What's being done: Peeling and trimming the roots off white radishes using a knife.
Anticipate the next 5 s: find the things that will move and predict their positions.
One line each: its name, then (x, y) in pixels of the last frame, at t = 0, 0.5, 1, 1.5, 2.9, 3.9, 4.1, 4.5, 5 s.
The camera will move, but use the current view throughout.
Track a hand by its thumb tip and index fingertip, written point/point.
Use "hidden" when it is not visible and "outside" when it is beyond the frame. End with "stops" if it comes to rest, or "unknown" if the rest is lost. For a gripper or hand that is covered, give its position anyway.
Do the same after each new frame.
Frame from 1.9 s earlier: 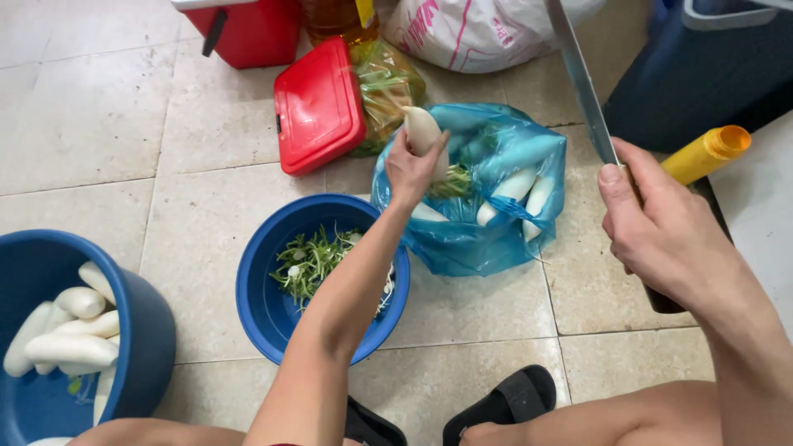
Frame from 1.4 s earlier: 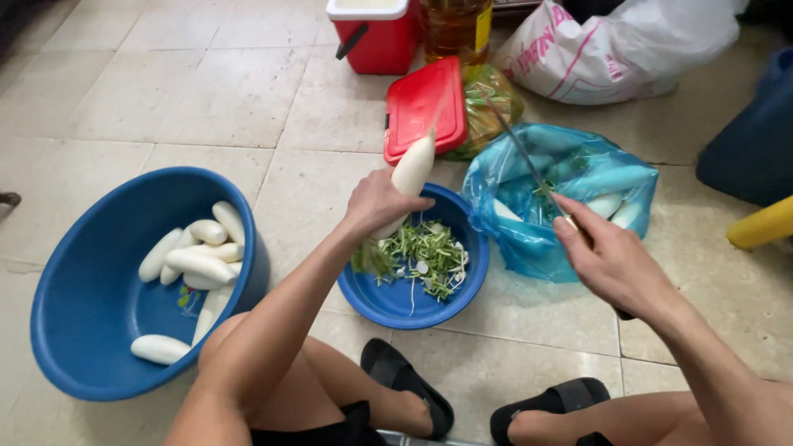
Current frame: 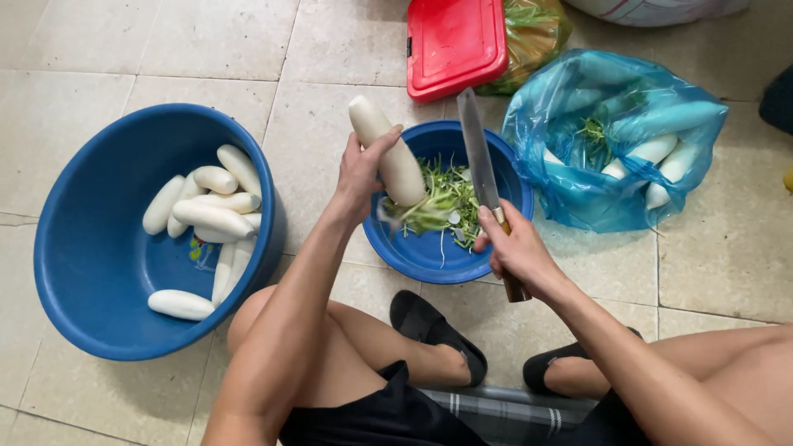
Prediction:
knife with wooden handle: (488, 196) (539, 148) (498, 174) (472, 198) (517, 192) (740, 77) (778, 69) outside (727, 83)
white radish: (387, 151) (432, 193) (407, 189) (407, 181) (276, 130) (211, 239) stops
white radish: (553, 159) (553, 159) (553, 159) (553, 159) (553, 159) (553, 159) (553, 159) (568, 128) outside
left hand: (401, 135)/(386, 134) (387, 129)/(414, 156) (415, 210)/(407, 183) (424, 199)/(408, 175) (309, 135)/(295, 122) (521, 133)/(526, 118) (531, 160)/(540, 157) (521, 155)/(525, 144) (522, 38)/(518, 36)
right hand: (481, 211)/(478, 213) (503, 188)/(517, 168) (497, 217)/(506, 185) (487, 235)/(484, 207) (521, 201)/(514, 195) (735, 85)/(723, 75) (780, 87)/(775, 68) outside (728, 110)/(727, 91)

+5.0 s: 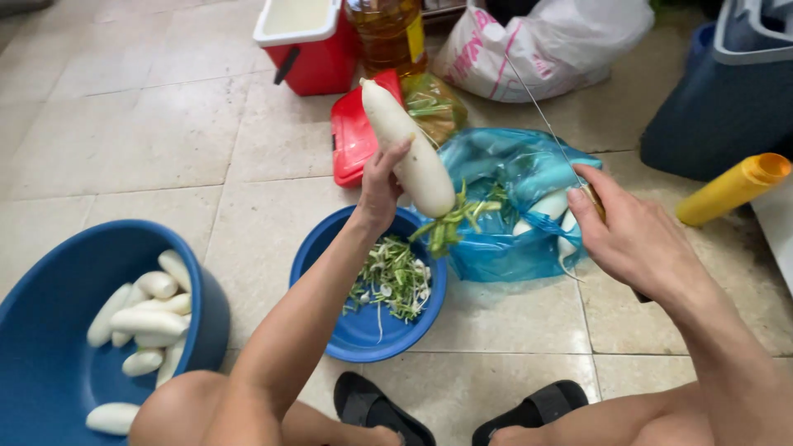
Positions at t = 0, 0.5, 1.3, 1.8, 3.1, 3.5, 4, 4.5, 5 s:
knife with wooden handle: (571, 167) (422, 237) (400, 281) (410, 275) (408, 276) (398, 276) (392, 272) (413, 282) (442, 267)
white radish: (408, 149) (271, 284) (300, 292) (260, 258) (305, 284) (309, 281) (312, 282) (277, 274) (146, 344)
left hand: (408, 146)/(415, 139) (341, 275)/(323, 235) (353, 305)/(343, 266) (311, 226)/(304, 226) (353, 288)/(339, 258) (356, 288)/(342, 257) (354, 291)/(342, 262) (339, 277)/(325, 235) (173, 317)/(178, 317)
right hand: (571, 192)/(580, 171) (436, 270)/(431, 230) (407, 300)/(409, 282) (416, 297)/(425, 280) (411, 304)/(415, 280) (408, 308)/(410, 278) (400, 301)/(401, 277) (415, 294)/(419, 281) (442, 282)/(446, 282)

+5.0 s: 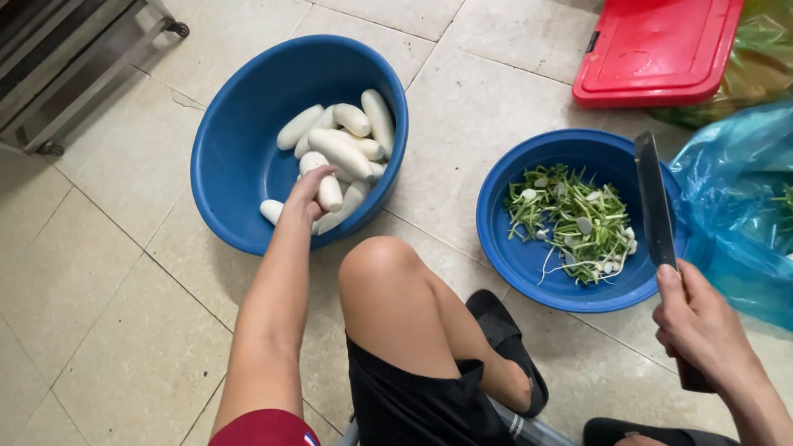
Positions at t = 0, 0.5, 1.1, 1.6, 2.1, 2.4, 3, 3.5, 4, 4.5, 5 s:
knife with wooden handle: (664, 254) outside outside outside outside outside (706, 224) (625, 251) (631, 248) (618, 243) (612, 245)
white radish: (321, 181) (320, 222) stops
white radish: outside outside outside outside outside outside (556, 190) (555, 209) stops
left hand: (334, 166)/(332, 167) (440, 121)/(432, 92) (773, 257)/(759, 239) outside/(764, 254) (755, 204)/(695, 217) (690, 197)/(681, 235) (527, 191)/(544, 160) (542, 234)/(530, 198) (546, 239)/(537, 203) stops
right hand: (660, 271)/(651, 271) outside outside outside outside outside (707, 268)/(714, 218) (633, 286)/(632, 256) (634, 283)/(638, 252) (619, 286)/(628, 250) (613, 286)/(619, 250)

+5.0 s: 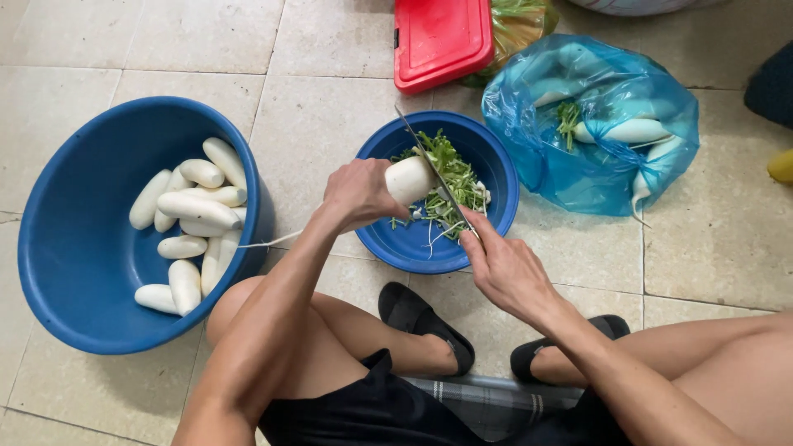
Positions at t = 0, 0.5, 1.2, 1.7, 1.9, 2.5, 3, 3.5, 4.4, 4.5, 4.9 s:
knife with wooden handle: (454, 202) (459, 206) (445, 191) (438, 197) (453, 197) (525, 157) (733, 48) (780, 52) outside outside outside
white radish: (384, 191) (381, 171) (346, 135) (355, 148) (288, 130) (205, 230) (199, 238) stops
blue plastic bag of radishes: (590, 126) (590, 126) (590, 126) (590, 126) (590, 126) (590, 126) (590, 126) (581, 110) (599, 120) (590, 121) (607, 128)
left hand: (403, 217)/(391, 190) (400, 199)/(387, 167) (322, 111)/(339, 126) (332, 125)/(351, 141) (252, 106)/(280, 115) (192, 215)/(195, 221) (498, 119)/(492, 91) (548, 61)/(537, 70) (560, 171)/(559, 163) (557, 163)/(557, 156) (624, 123)/(592, 87)
right hand: (465, 237)/(462, 204) (466, 221)/(464, 204) (451, 228)/(457, 196) (443, 210)/(442, 195) (455, 208)/(455, 194) (530, 175)/(522, 172) (726, 66)/(724, 52) (778, 61)/(783, 55) outside outside outside

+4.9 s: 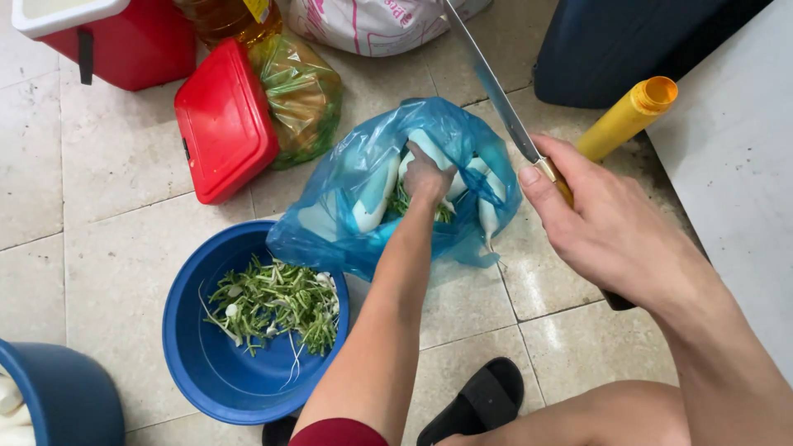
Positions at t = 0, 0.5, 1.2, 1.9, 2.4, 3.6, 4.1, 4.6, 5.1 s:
knife with wooden handle: (527, 149) (533, 149) (227, 391) (235, 390) (253, 409) (223, 397) (222, 400) (233, 378) (282, 352)
white radish: (434, 159) (375, 324) outside outside outside outside outside (90, 422) (46, 402)
left hand: (451, 165)/(408, 139) (392, 267)/(408, 272) (198, 390)/(172, 359) (213, 401)/(187, 367) (205, 402)/(186, 368) (52, 368)/(98, 342) (44, 376)/(92, 349) (95, 368)/(123, 352) (18, 372)/(72, 349)
right hand: (525, 170)/(535, 140) (530, 176)/(539, 133) outside/(256, 384) (266, 442)/(264, 392) outside/(271, 400) outside/(257, 398) outside/(253, 399) (240, 413)/(251, 376) (282, 374)/(291, 355)

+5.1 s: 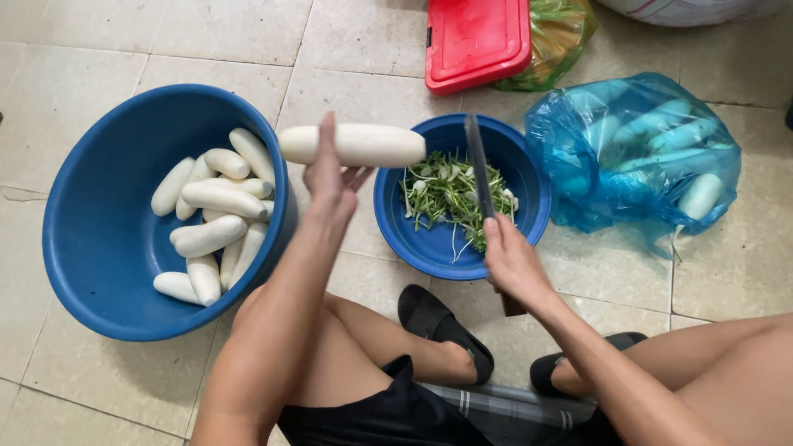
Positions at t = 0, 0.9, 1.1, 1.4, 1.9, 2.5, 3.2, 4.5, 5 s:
knife with wooden handle: (487, 208) (668, 90) outside outside outside outside (627, 145) (494, 201) (485, 198)
white radish: (352, 145) (185, 205) stops
white radish: hidden hidden hidden hidden (582, 191) (614, 129) (443, 160) (419, 173) (429, 178)
blue plastic bag of radishes: (632, 155) (632, 155) (632, 155) (620, 143) (641, 140) stops
left hand: (328, 120)/(334, 133) (253, 78)/(254, 75) (518, 117)/(519, 113) (591, 182)/(589, 181) (588, 191)/(587, 181) (637, 141)/(614, 127) (451, 185)/(445, 152) (427, 189)/(424, 173) (438, 190)/(432, 171)
right hand: (488, 221)/(483, 218) (674, 105)/(657, 119) outside/(786, 63) outside outside outside (632, 182)/(633, 139) (503, 246)/(508, 216) (492, 214)/(491, 203)

